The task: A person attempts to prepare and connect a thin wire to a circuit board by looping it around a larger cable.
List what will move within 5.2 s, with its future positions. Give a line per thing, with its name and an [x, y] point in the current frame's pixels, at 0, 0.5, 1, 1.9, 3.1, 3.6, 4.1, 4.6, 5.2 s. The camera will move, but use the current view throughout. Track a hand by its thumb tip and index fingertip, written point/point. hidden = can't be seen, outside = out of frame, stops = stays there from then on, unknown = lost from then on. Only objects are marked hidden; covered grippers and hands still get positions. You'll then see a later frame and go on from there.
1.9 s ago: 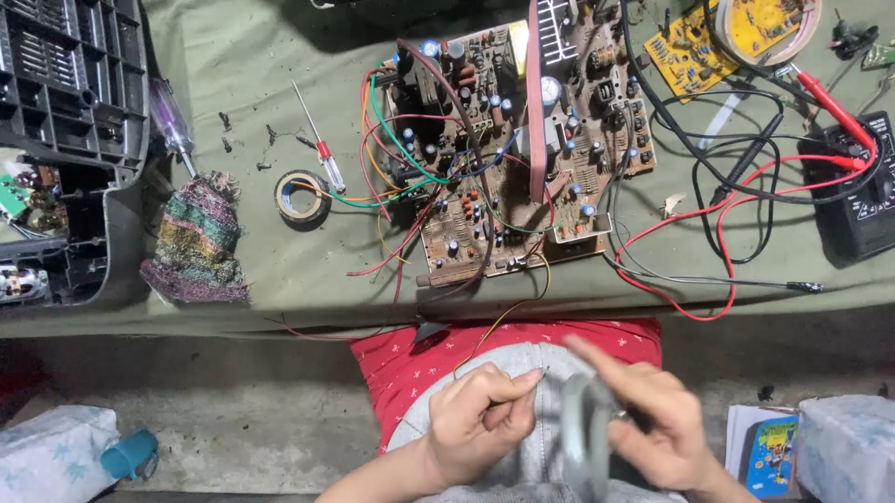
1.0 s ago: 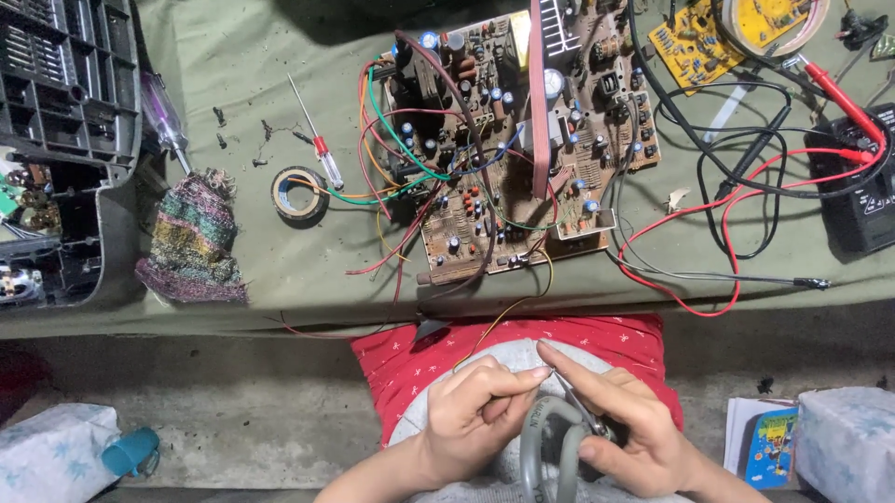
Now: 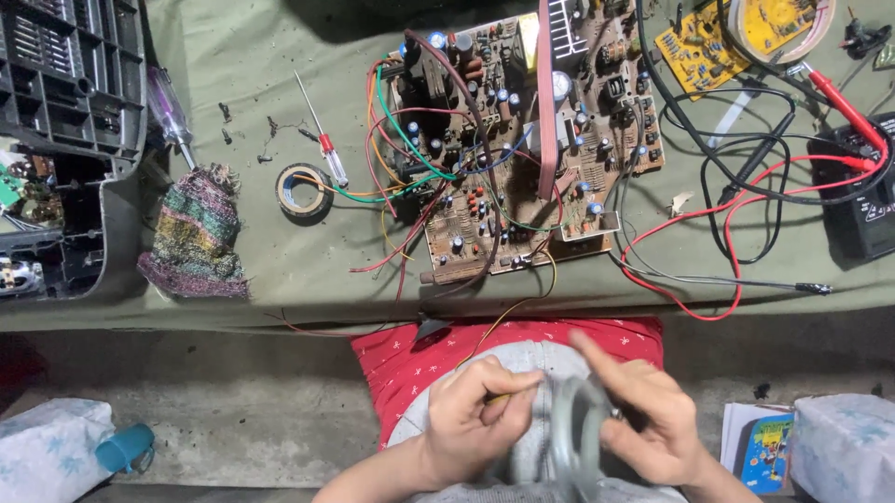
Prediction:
large grey-handled scissors: [585, 426] [621, 421] [627, 419] [613, 412] [559, 426] [570, 436] [556, 425] [586, 432] [570, 432]
left hand: [530, 394]/[531, 382] [523, 390]/[529, 376] [532, 389]/[533, 376] [530, 386]/[528, 375] [545, 420]/[542, 383] [540, 402]/[544, 390] [549, 423]/[542, 391] [536, 390]/[544, 381] [544, 407]/[547, 390]
right hand: [594, 431]/[581, 340] [613, 426]/[559, 367] [611, 439]/[564, 369] [601, 427]/[563, 362] [562, 453]/[542, 358] [569, 461]/[546, 367] [558, 449]/[541, 365] [594, 454]/[564, 356] [572, 457]/[547, 367]

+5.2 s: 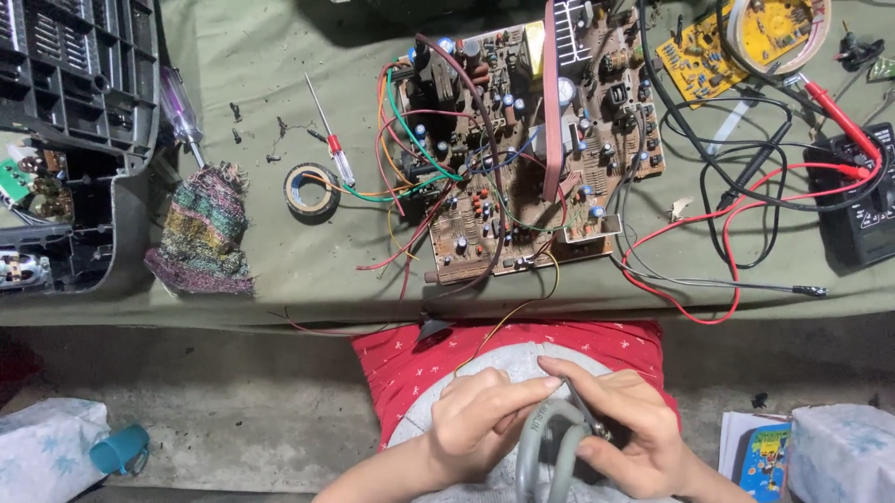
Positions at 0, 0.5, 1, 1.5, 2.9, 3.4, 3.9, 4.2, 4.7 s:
large grey-handled scissors: [571, 425] [639, 408] [616, 408] [610, 419] [650, 390] [633, 416] [626, 410] [627, 404] [584, 425]
left hand: [545, 402]/[549, 384] [530, 388]/[535, 379] [524, 387]/[528, 377] [525, 389]/[523, 377] [526, 406]/[531, 397] [536, 389]/[530, 379] [540, 388]/[533, 380] [539, 391]/[538, 387] [530, 386]/[536, 368]
right hand: [573, 449]/[548, 363] [636, 422]/[628, 434] [610, 432]/[552, 365] [600, 424]/[547, 368] [659, 393]/[587, 337] [653, 422]/[561, 369] [644, 415]/[566, 368] [640, 409]/[567, 367] [600, 434]/[573, 341]

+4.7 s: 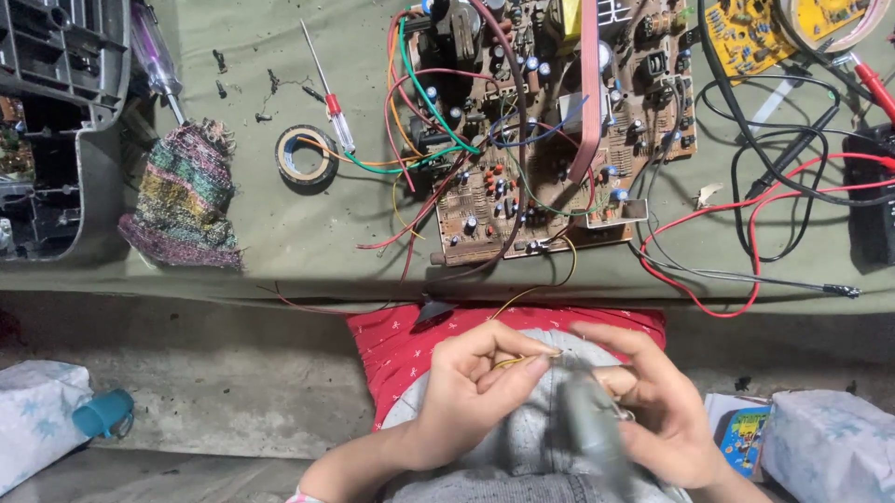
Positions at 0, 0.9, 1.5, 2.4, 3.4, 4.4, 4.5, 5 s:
large grey-handled scissors: [592, 416] [565, 412] stops
left hand: [536, 375]/[544, 356] [543, 373]/[561, 357] [548, 413]/[560, 360] [547, 417]/[559, 370] [545, 408]/[558, 366] [548, 412]/[561, 356] [547, 413]/[557, 359] [547, 414]/[561, 373]
right hand: [610, 428]/[583, 327] [562, 430]/[567, 332] [558, 425]/[575, 333] [555, 426]/[568, 338] [559, 421]/[570, 332] [558, 423]/[578, 328] [557, 423]/[577, 328] [556, 424]/[571, 335]

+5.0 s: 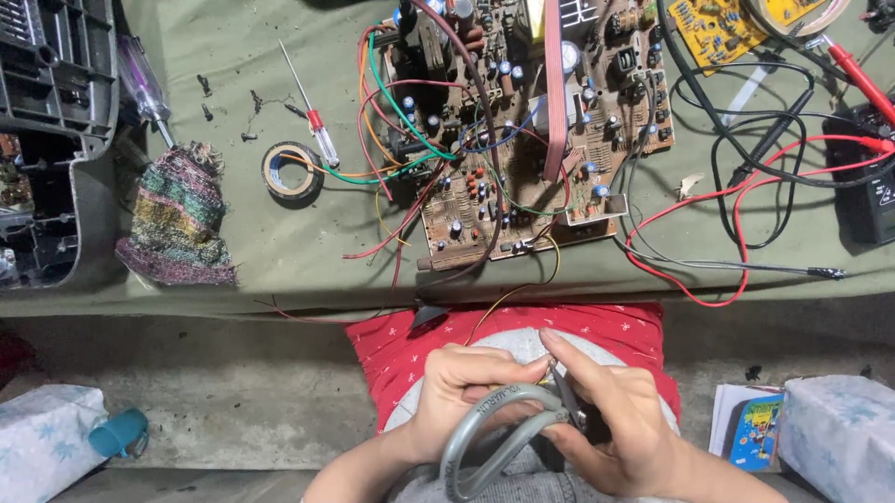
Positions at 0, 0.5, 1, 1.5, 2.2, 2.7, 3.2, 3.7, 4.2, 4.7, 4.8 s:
large grey-handled scissors: [548, 411] [548, 412] [548, 408] [548, 403] [546, 394] [614, 393] [608, 392] [612, 387] stops
left hand: [534, 414]/[546, 374] [534, 415]/[544, 374] [536, 412]/[546, 367] [533, 404]/[544, 367] [528, 392]/[544, 356] [512, 349]/[505, 357] [518, 358]/[509, 368] [519, 350]/[522, 367] [521, 347]/[524, 374] [520, 358]/[517, 371] [520, 357]/[517, 373]
right hand: [545, 425]/[554, 335] [544, 427]/[552, 336] [544, 422]/[554, 338] [546, 417]/[556, 339] [546, 410]/[556, 327] [618, 415]/[550, 336] [611, 408]/[551, 347] [628, 400]/[562, 351] [629, 379]/[579, 377] [627, 377]/[558, 349] [623, 375]/[556, 352]

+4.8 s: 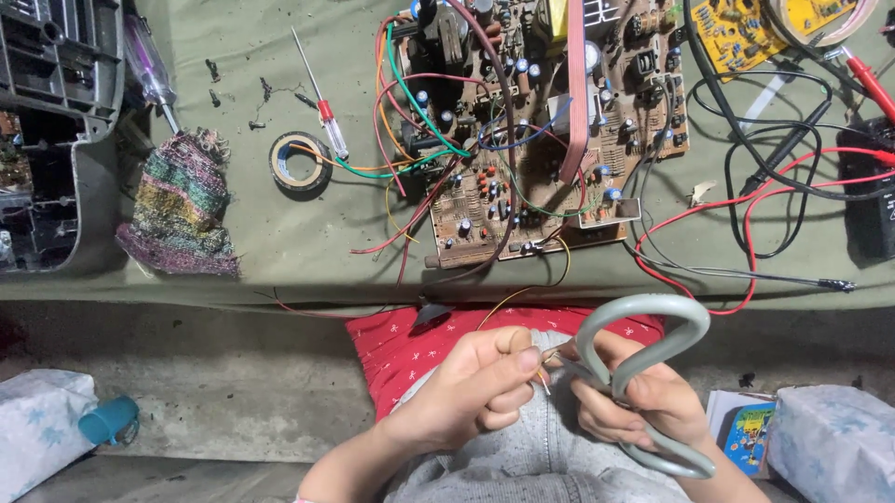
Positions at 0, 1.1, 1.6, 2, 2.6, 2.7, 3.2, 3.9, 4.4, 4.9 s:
large grey-handled scissors: [620, 386] [614, 381] [617, 380] [621, 376] [569, 420] [556, 412] [582, 403] [586, 478] [575, 464] [571, 463]
thin yellow wire: [515, 292] [522, 290] [520, 291] [519, 291] [515, 291] [515, 293] [511, 301] [524, 314] [520, 307] [508, 309]
left hand: [529, 359]/[525, 375] [527, 351]/[526, 375] [528, 352]/[529, 375] [522, 353]/[516, 365] [531, 371]/[525, 383] [530, 396]/[526, 383] [534, 404]/[521, 418] [540, 423]/[513, 436] [528, 409]/[506, 423] [520, 407]/[498, 419]
right hand: [632, 380]/[563, 354] [626, 374]/[558, 336] [629, 373]/[557, 344] [635, 371]/[555, 340] [591, 427]/[568, 353] [567, 424]/[562, 344] [609, 406]/[621, 324] [593, 499]/[566, 399] [584, 486]/[564, 401] [578, 483]/[557, 403]

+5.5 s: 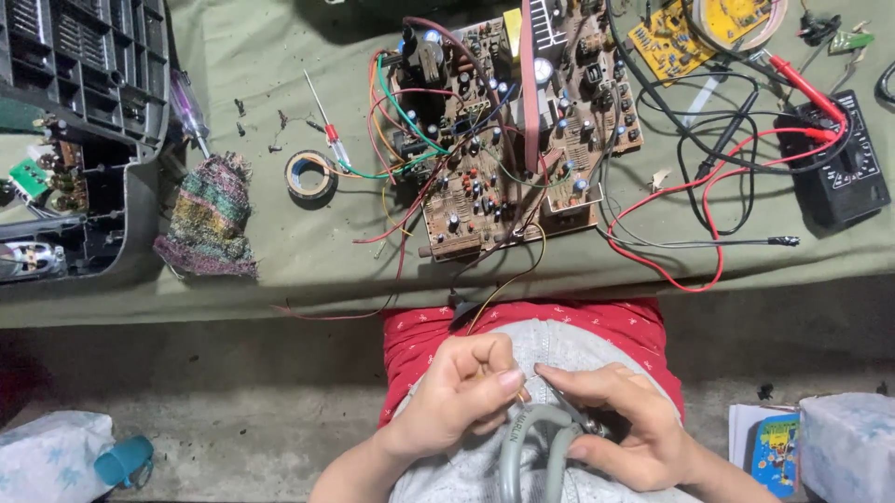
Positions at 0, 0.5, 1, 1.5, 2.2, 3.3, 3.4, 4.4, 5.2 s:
large grey-handled scissors: [559, 429] [553, 414] [629, 403] [615, 395] [607, 377] [602, 366] [602, 366] [606, 358] [606, 352]
left hand: [514, 379]/[501, 392] [521, 385]/[505, 395] [512, 382]/[502, 395] [511, 370]/[497, 381] [511, 359]/[504, 364] [511, 343]/[506, 358] [510, 343]/[508, 357] [512, 342]/[512, 354] [521, 341]/[512, 352]
right hand: [571, 451]/[554, 376] [561, 434]/[551, 358] [646, 413]/[559, 371] [629, 399]/[545, 365] [620, 370]/[543, 362] [618, 360]/[543, 349] [618, 360]/[545, 348] [619, 352]/[549, 348] [620, 343]/[548, 338]

